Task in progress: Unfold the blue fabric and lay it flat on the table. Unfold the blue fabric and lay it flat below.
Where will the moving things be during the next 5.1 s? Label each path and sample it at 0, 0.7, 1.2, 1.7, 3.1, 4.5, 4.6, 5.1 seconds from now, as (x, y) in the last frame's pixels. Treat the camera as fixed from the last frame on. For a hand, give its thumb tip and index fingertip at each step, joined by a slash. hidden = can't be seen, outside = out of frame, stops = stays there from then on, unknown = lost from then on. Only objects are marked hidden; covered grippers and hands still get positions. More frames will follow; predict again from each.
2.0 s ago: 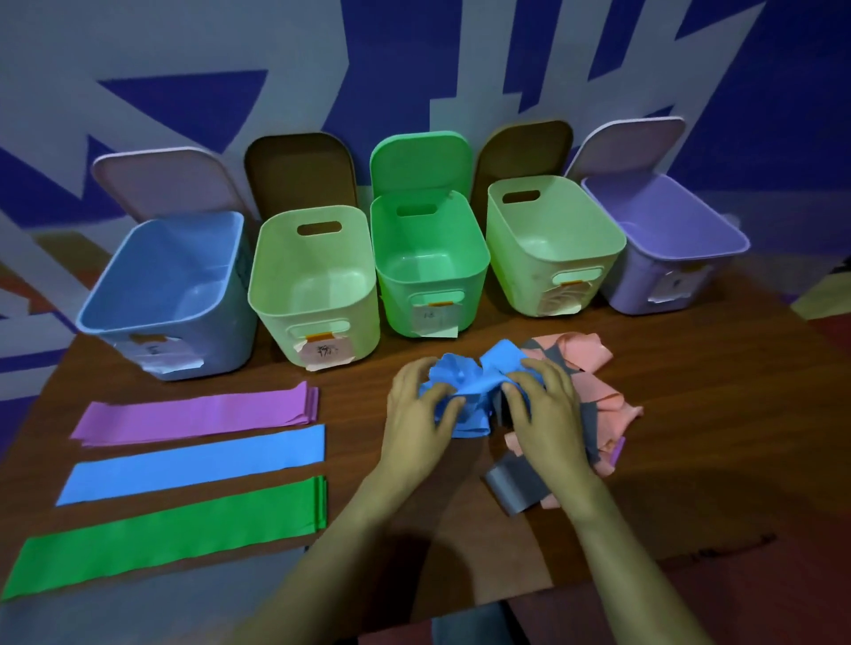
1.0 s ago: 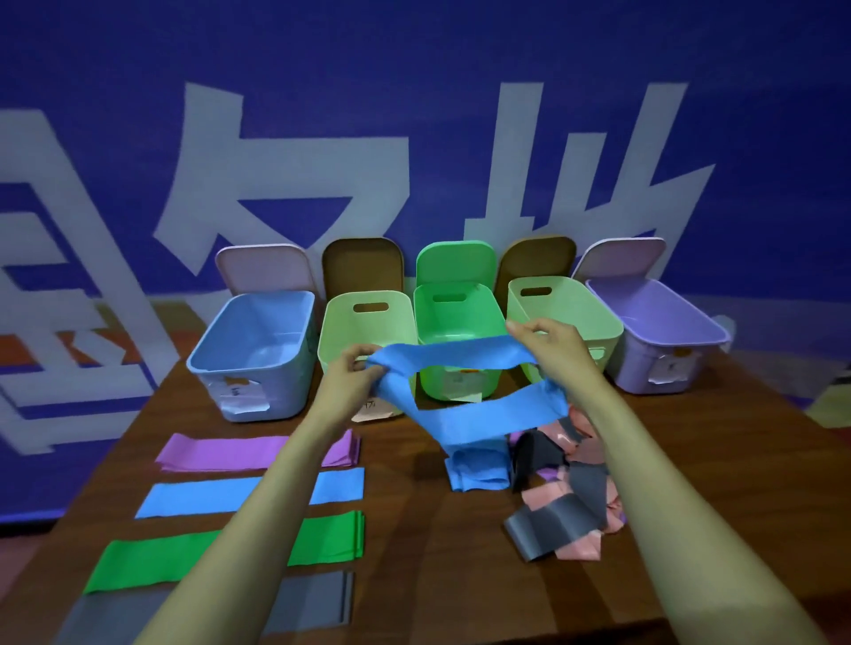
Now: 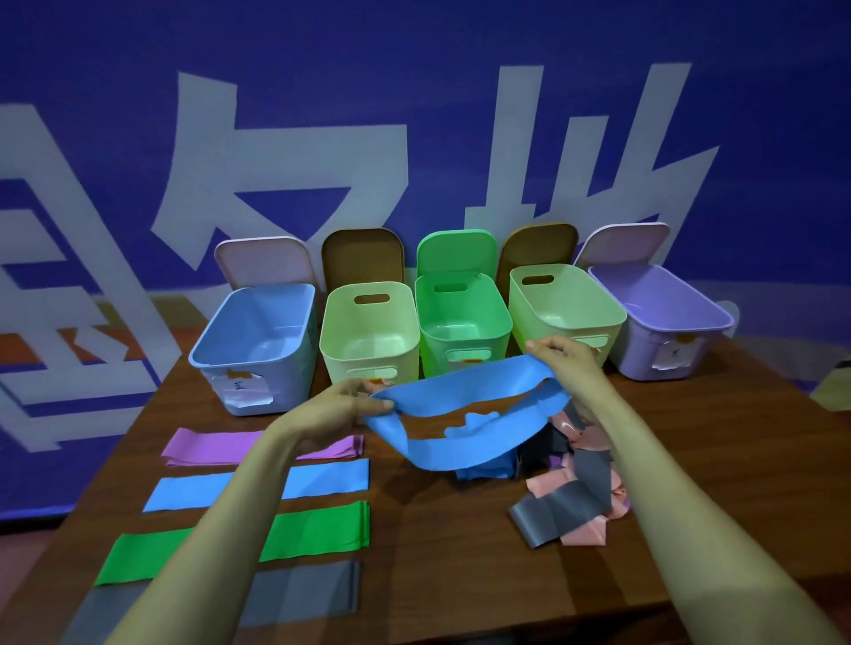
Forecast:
blue fabric band: (465, 406) (451, 395) (461, 382) (441, 395) (437, 335) (258, 485) stops
left hand: (400, 407)/(397, 401) (392, 389)/(378, 361) (373, 361)/(380, 372) (348, 377)/(362, 380) (355, 260)/(351, 259) (145, 488)/(147, 489) stops
right hand: (525, 343)/(525, 357) (514, 409)/(520, 383) (542, 378)/(530, 366) (514, 376)/(506, 387) (487, 386)/(499, 390) (345, 466)/(354, 468) (346, 466)/(355, 467) (341, 460)/(342, 448)

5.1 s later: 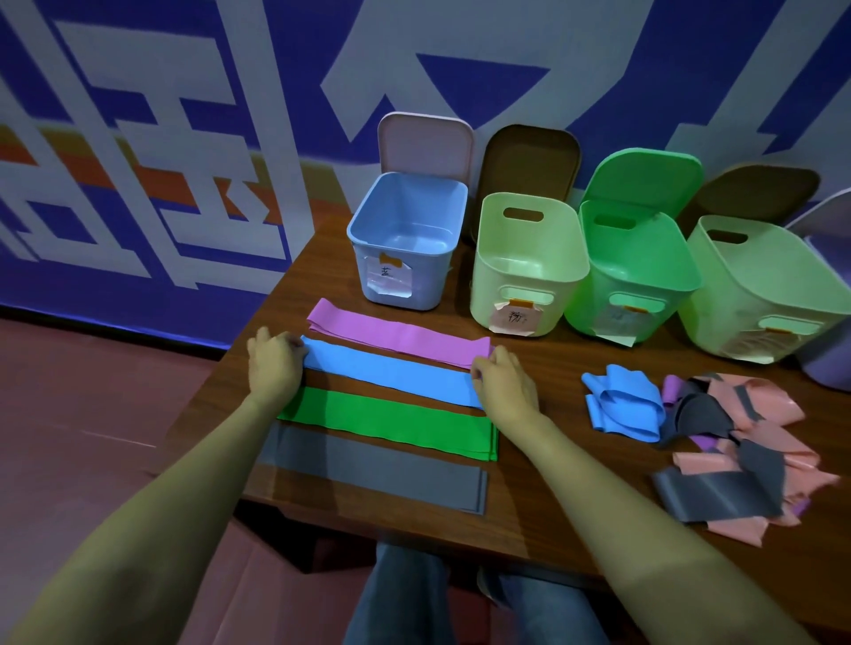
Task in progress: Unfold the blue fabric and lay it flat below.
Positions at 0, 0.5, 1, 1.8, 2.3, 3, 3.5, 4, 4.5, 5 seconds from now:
blue fabric band: (625, 402) (625, 402) (614, 400) (592, 397) (619, 411) (633, 402) (615, 398) (575, 406) (567, 414) (594, 351)
left hand: (298, 345)/(293, 342) (314, 367)/(300, 354) (581, 416)/(573, 396) (592, 366)/(600, 364) (558, 445)/(570, 408) (658, 399)/(642, 395) (606, 338)/(628, 332) (552, 347)/(545, 345) (553, 357)/(547, 357) (498, 316)/(500, 320)
right hand: (476, 372)/(476, 361) (481, 389)/(478, 372) (646, 394)/(636, 381) (652, 393)/(645, 399) (699, 357)/(694, 343) (714, 354)/(703, 354) (668, 344)/(656, 351) (666, 390)/(674, 390) (638, 434)/(632, 426) (732, 377)/(733, 375)

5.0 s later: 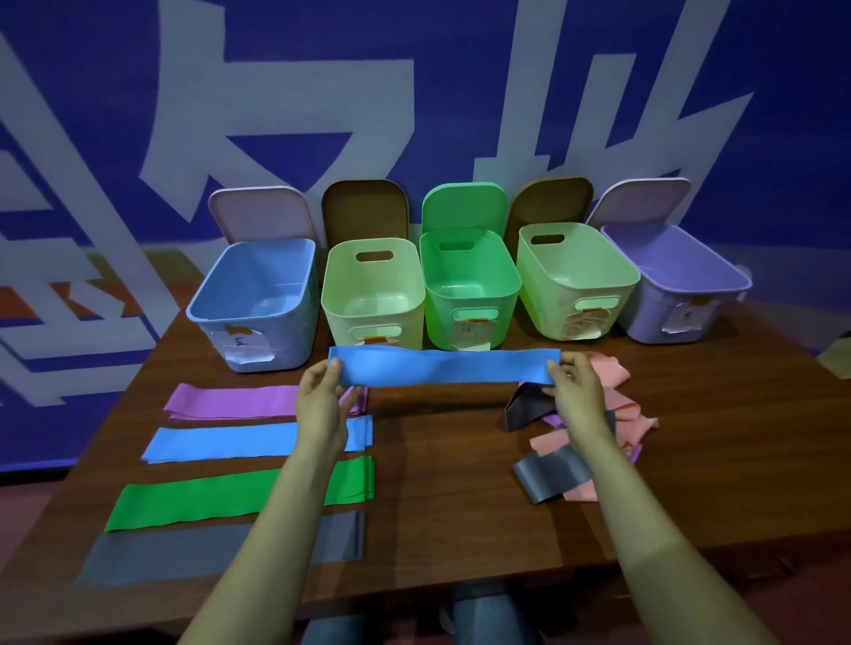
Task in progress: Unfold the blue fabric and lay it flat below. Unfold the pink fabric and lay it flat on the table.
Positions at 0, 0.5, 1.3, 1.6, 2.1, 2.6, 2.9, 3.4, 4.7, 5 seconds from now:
blue fabric band: (444, 367) (404, 356) (263, 440) (257, 426) (263, 442) (269, 440) (253, 440) stops
pink fabric band: (606, 371) (606, 371) (606, 371) (606, 371) (606, 371) (606, 371) (606, 371) (606, 371) (463, 431) (437, 425)
gray fabric band: (529, 404) (529, 404) (529, 404) (529, 404) (529, 404) (529, 404) (529, 404) (538, 400) (473, 431) (456, 427)
left hand: (339, 361)/(341, 364) (306, 337)/(299, 339) (138, 455)/(152, 432) (124, 447)/(143, 423) (144, 450)/(151, 438) (162, 447)/(155, 436) (349, 411)/(347, 391) (531, 428)/(508, 393) (457, 416)/(455, 426) (412, 401)/(419, 412)
right hand: (549, 361)/(547, 360) (513, 351)/(497, 349) (350, 424)/(345, 423) (346, 412)/(343, 414) (350, 431)/(347, 426) (349, 424)/(347, 413) (428, 397)/(423, 383) (573, 450)/(588, 418) (461, 436)/(469, 419) (472, 409)/(474, 409)

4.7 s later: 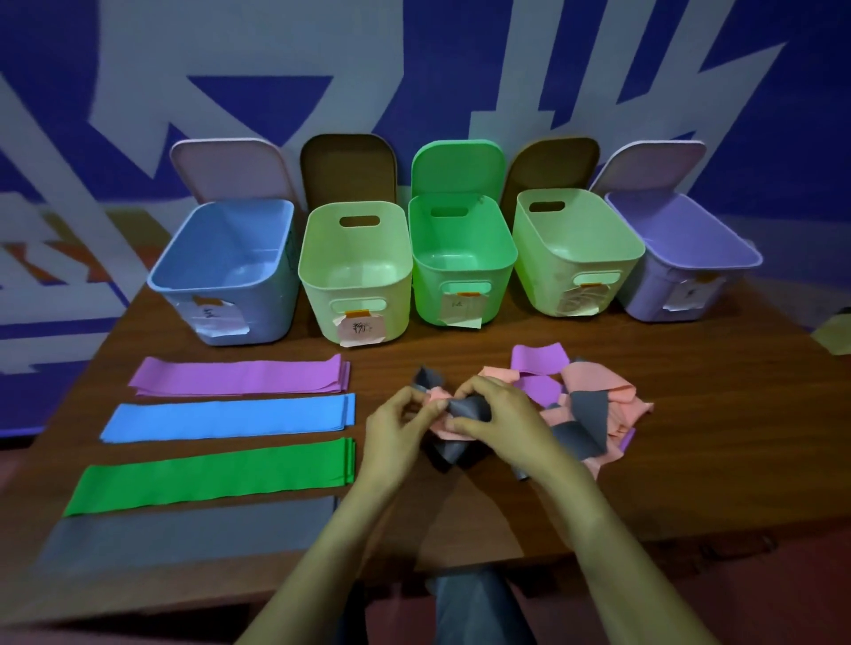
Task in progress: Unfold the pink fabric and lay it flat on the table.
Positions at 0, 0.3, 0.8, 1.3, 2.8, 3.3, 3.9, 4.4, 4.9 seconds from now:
pink fabric band: (449, 412) (422, 406) (454, 385) (400, 398) (444, 424) (434, 364) (431, 376) (465, 391) (422, 413)
gray fabric band: (459, 415) (441, 410) (440, 401) (449, 397) (458, 389) (480, 394) (479, 432) stops
purple fabric band: (539, 371) (539, 371) (539, 371) (539, 371) (528, 360) (517, 358) (563, 364) stops
left hand: (442, 399)/(440, 410) (395, 382)/(402, 394) (435, 375)/(444, 372) (361, 371)/(368, 381) (414, 401)/(415, 401) (390, 338)/(381, 329) (393, 325)/(390, 326) (455, 390)/(446, 344) (446, 340)/(451, 332)
right hand: (445, 421)/(455, 402) (458, 393)/(461, 393) (440, 411)/(444, 405) (486, 392)/(494, 398) (521, 376)/(520, 342) (525, 353)/(532, 331) (484, 325)/(472, 324) (469, 334)/(480, 354) (435, 374)/(432, 354)

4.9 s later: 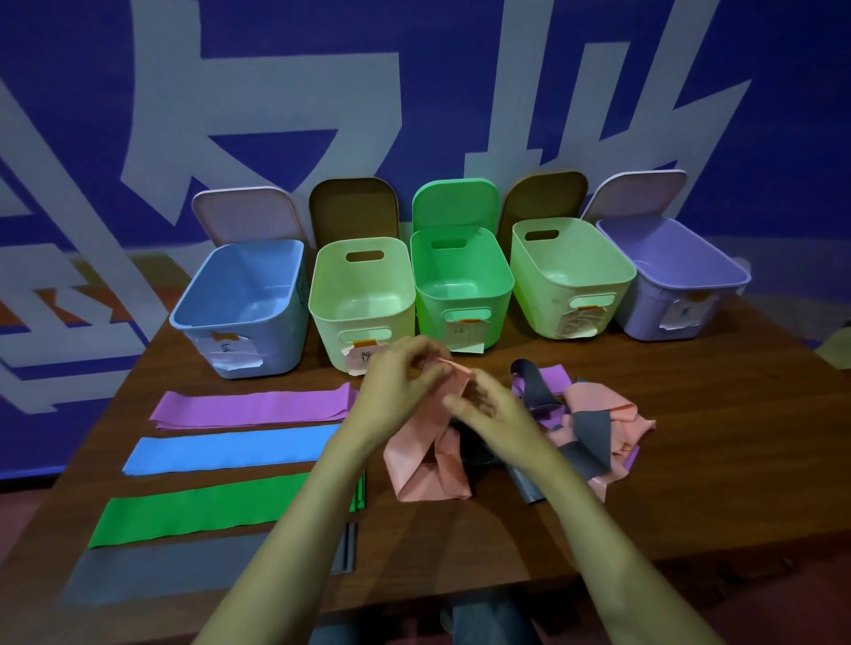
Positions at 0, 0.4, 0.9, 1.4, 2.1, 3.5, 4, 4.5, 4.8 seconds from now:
pink fabric band: (429, 436) (471, 405) (449, 391) (467, 402) (428, 356) (455, 362) (458, 380) (466, 373) (468, 379)
left hand: (449, 365)/(453, 357) (420, 342)/(417, 346) (363, 326)/(362, 332) (474, 303)/(473, 302) (339, 301)/(326, 307) (364, 360)/(364, 362) (355, 372)/(350, 372) (379, 385)/(384, 370) (383, 387)/(385, 375)
right hand: (440, 396)/(436, 378) (473, 376)/(479, 381) (503, 410)/(495, 399) (438, 349)/(438, 336) (513, 393)/(511, 391) (540, 357)/(531, 347) (546, 366)/(547, 343) (556, 359)/(537, 334) (559, 368)/(547, 348)

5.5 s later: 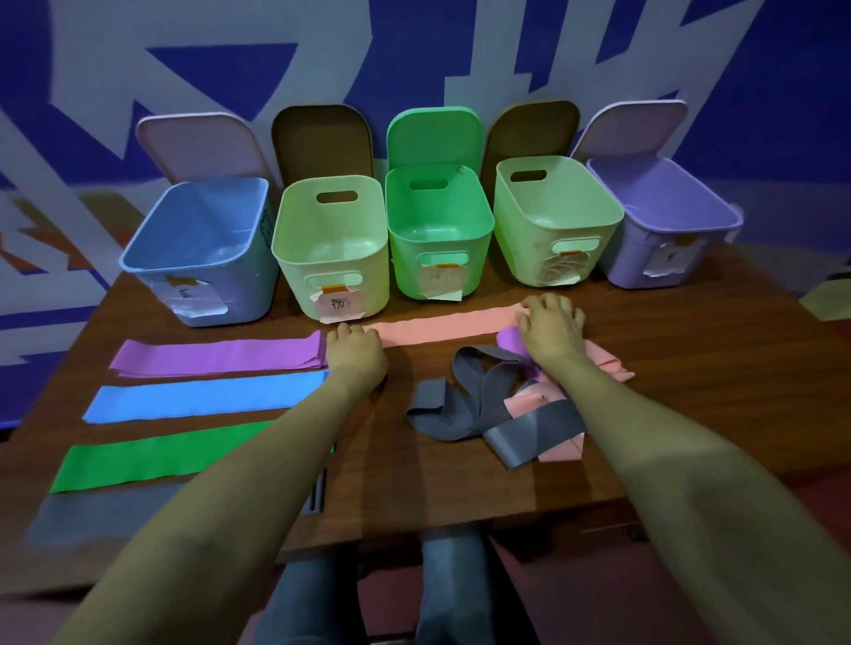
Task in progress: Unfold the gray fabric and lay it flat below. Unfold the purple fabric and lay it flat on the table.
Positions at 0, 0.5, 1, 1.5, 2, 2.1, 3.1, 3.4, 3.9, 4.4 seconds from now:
gray fabric band: (465, 396) (476, 400) (449, 412) (454, 385) (326, 384) (283, 416) (197, 498) (202, 496) (192, 504) (192, 504)
left hand: (371, 344)/(365, 335) (444, 429)/(436, 388) (353, 406)/(373, 391) (349, 390)/(345, 386) (230, 386)/(194, 386) (174, 408)/(143, 405) (44, 512)/(33, 514) (42, 514)/(34, 507) (312, 415)/(305, 385) (503, 399)/(489, 364)
right hand: (523, 311)/(527, 304) (508, 390)/(501, 355) (516, 373)/(518, 350) (563, 367)/(561, 341) (435, 369)/(427, 358) (384, 386)/(375, 377) (287, 485)/(281, 478) (290, 508)/(282, 493) (385, 412)/(379, 394) (557, 392)/(563, 352)

